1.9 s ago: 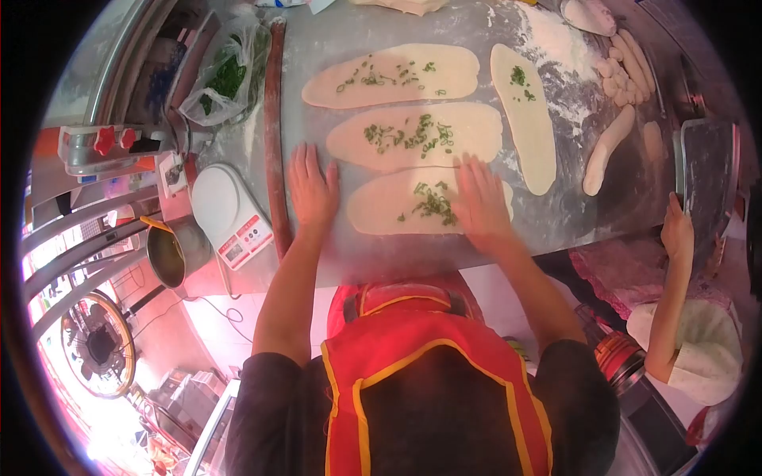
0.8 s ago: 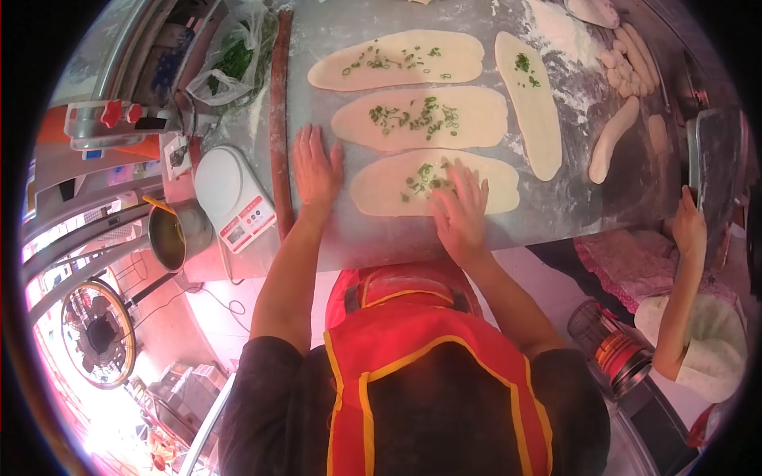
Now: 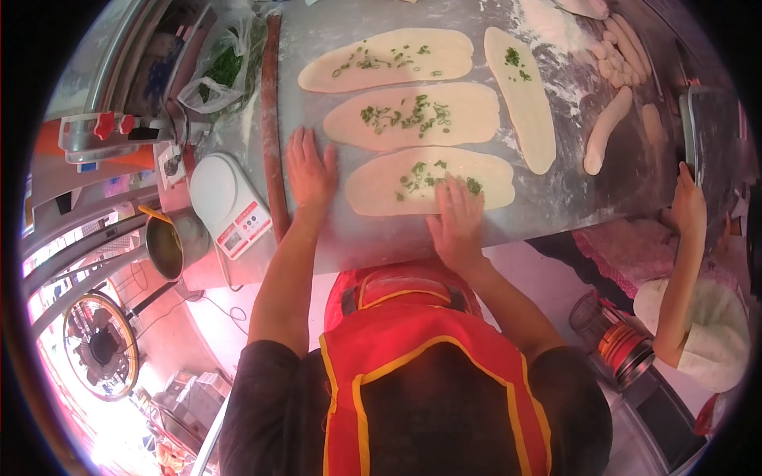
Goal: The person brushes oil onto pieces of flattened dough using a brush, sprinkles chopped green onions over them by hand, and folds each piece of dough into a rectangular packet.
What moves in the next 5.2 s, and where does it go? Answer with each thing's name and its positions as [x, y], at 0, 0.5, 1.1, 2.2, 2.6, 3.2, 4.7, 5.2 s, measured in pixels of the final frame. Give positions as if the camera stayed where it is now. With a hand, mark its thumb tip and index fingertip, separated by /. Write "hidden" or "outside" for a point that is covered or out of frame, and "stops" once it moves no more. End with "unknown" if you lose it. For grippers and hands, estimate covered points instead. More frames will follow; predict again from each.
flattened dough with green onions: [429, 181] [429, 181] [429, 181] [429, 181] [430, 182] [446, 179] [459, 178] [469, 181]
left hand: [329, 148]/[309, 130] [330, 149]/[310, 129] [335, 145]/[315, 122] [447, 206]/[454, 186] [356, 192]/[345, 185] [424, 188]/[417, 177] [454, 185]/[448, 171] [468, 200]/[476, 173]
right hand: [431, 218]/[442, 185] [476, 118]/[495, 94] [522, 127]/[531, 104] [437, 231]/[434, 209] [470, 211]/[469, 188] [453, 212]/[455, 184] [469, 187]/[474, 168] [507, 187]/[519, 175]

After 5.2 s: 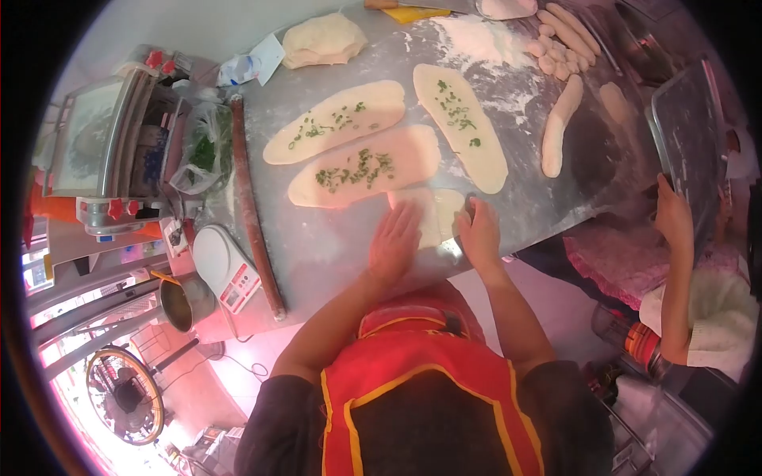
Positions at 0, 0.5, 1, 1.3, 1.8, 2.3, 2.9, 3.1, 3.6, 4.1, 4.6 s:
flattened dough with green onions: [429, 217] [410, 217] [411, 219] [416, 224] stops
flattened dough with green onions: [366, 168] [366, 168] [367, 168] [380, 163] [380, 164] [387, 164] [403, 159] [393, 162] [376, 164] [383, 160] [383, 160]
flattened dough with green onions: [336, 121] [336, 121] [336, 121] [336, 121] [336, 121] [336, 121] [336, 121] [336, 121] [340, 127] [348, 116] [349, 113]
left hand: [419, 236]/[419, 209] [375, 221]/[370, 202] [306, 184]/[298, 184] [346, 170]/[339, 167] [335, 180]/[324, 184] [360, 170]/[353, 158] [379, 168]/[373, 151] [359, 169]/[349, 154] [276, 153]/[271, 158] [313, 128]/[300, 128] [312, 128]/[304, 130]
right hand: [457, 215]/[466, 201] [415, 224]/[419, 215] [414, 211]/[414, 201] [379, 199]/[375, 178] [342, 189]/[342, 167] [372, 160]/[378, 150] [429, 148]/[437, 140] [402, 149]/[408, 142] [362, 147]/[364, 135] [325, 146]/[317, 130] [309, 115]/[311, 115]

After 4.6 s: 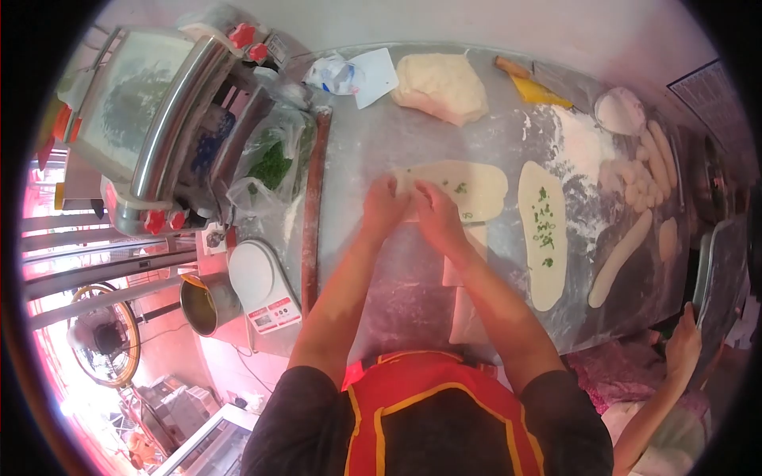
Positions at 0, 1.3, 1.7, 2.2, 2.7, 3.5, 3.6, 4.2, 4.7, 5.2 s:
flattened dough with green onions: [543, 233] [543, 233] [543, 233] [534, 233] [543, 246] [547, 266] [546, 268] [544, 267] [547, 260] [553, 255]
left hand: [407, 193]/[396, 188] [434, 194]/[436, 178] [453, 224]/[457, 204] [522, 175]/[516, 166] [534, 243]/[542, 232] [539, 271]/[545, 262] [536, 282]/[543, 273] [536, 309]/[541, 302] [544, 261]/[541, 247] [554, 256]/[551, 241]
right hand: [418, 192]/[417, 188] [446, 183]/[453, 173] [563, 257]/[569, 248] [552, 183]/[554, 173] [573, 225]/[569, 219] [573, 260]/[573, 254] [573, 270]/[571, 265] [567, 295]/[567, 289] [562, 260]/[566, 240] [567, 253]/[563, 235]

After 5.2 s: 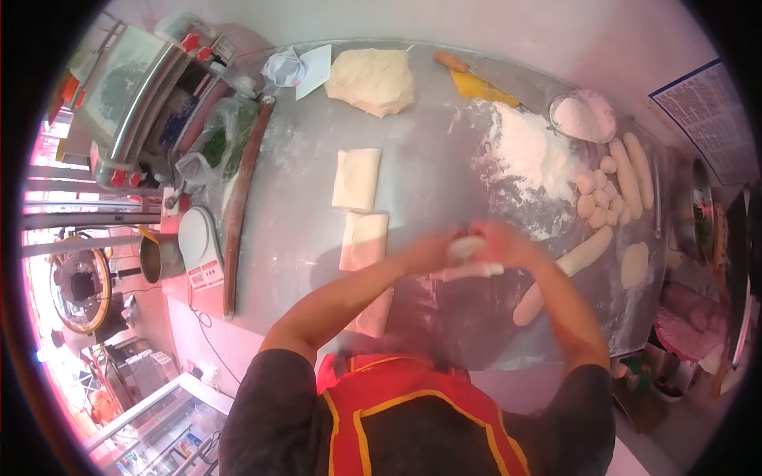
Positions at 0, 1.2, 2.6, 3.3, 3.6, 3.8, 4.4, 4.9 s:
flattened dough with green onions: [370, 312] [370, 312] [370, 312] [370, 312] [369, 304] [366, 310] [542, 232] [362, 265]
flattened dough with green onions: [364, 240] [364, 240] [394, 237] [362, 169] stops
flattened dough with green onions: [357, 178] [369, 177] [310, 154] stops
flattened dough with green onions: [466, 257] [434, 120] stops
left hand: [461, 257]/[463, 241] [369, 180]/[354, 171] [395, 239]/[384, 232] [342, 192]/[334, 187] [351, 308]/[346, 297] [366, 313]/[364, 303] [536, 242]/[528, 213] [357, 283]/[349, 257]
right hand: [474, 255]/[475, 235] [388, 184]/[394, 175] [406, 242]/[414, 232] [400, 221]/[409, 198] [391, 312]/[396, 302] [373, 312]/[378, 302] [547, 243]/[563, 228] [371, 291]/[385, 261]

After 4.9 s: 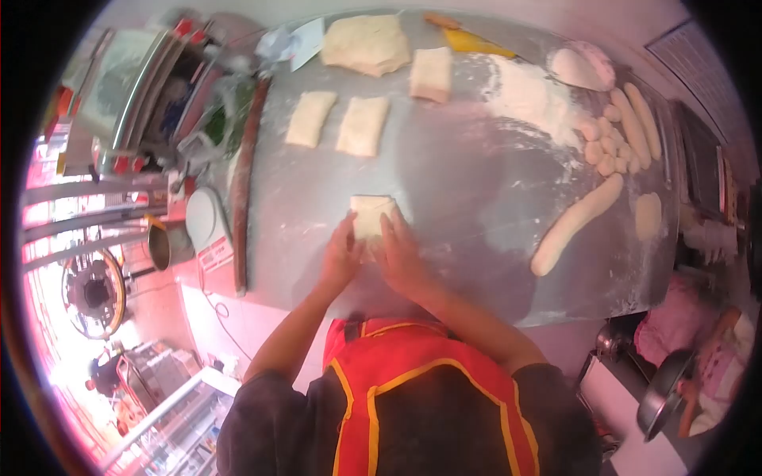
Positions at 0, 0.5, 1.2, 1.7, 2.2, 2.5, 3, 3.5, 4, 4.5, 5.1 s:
flattened dough with green onions: [371, 219] [326, 235] [326, 248] [341, 241] [326, 241] [323, 250] [321, 231] [329, 237] [321, 237] [337, 243] [327, 225]
left hand: [367, 239]/[358, 213] [346, 235]/[340, 204] [340, 231]/[338, 202] [334, 203]/[335, 192] [335, 257]/[337, 232] [311, 250]/[316, 234] [277, 251]/[278, 239] [328, 215]/[327, 202] [337, 259]/[334, 234] [332, 235]/[332, 221] [342, 222]/[337, 192]
right hand: [381, 244]/[394, 212] [331, 234]/[338, 202] [328, 238]/[341, 206] [357, 210]/[365, 195] [343, 255]/[345, 231] [346, 227]/[350, 214] [348, 239]/[362, 235] [350, 215]/[353, 201] [335, 260]/[335, 236] [375, 242]/[356, 247] [375, 222]/[356, 224]

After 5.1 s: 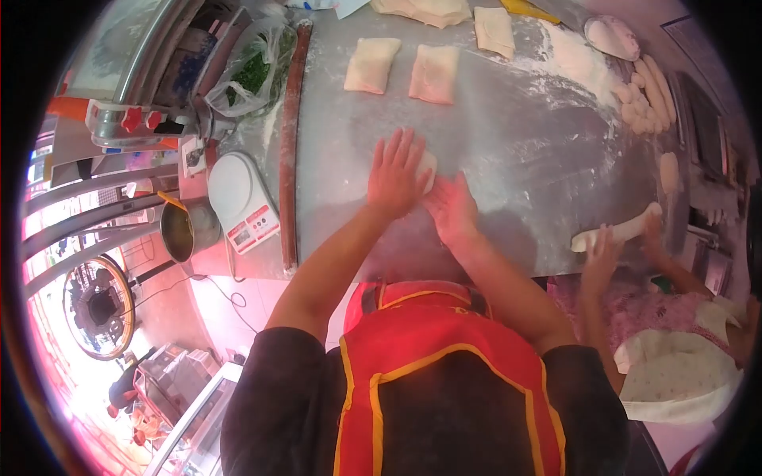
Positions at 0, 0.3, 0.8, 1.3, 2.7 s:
flattened dough with green onions: [419, 173] [420, 166] [420, 164] [417, 194] [416, 197]
left hand: [427, 170]/[422, 138] [428, 169]/[422, 135] [427, 167]/[424, 134] [398, 189]/[385, 171] [397, 193]/[394, 193]
right hand: [462, 171]/[432, 175] [463, 150]/[437, 162] [440, 127]/[432, 146] [431, 183]/[441, 169] [412, 201]/[414, 193]

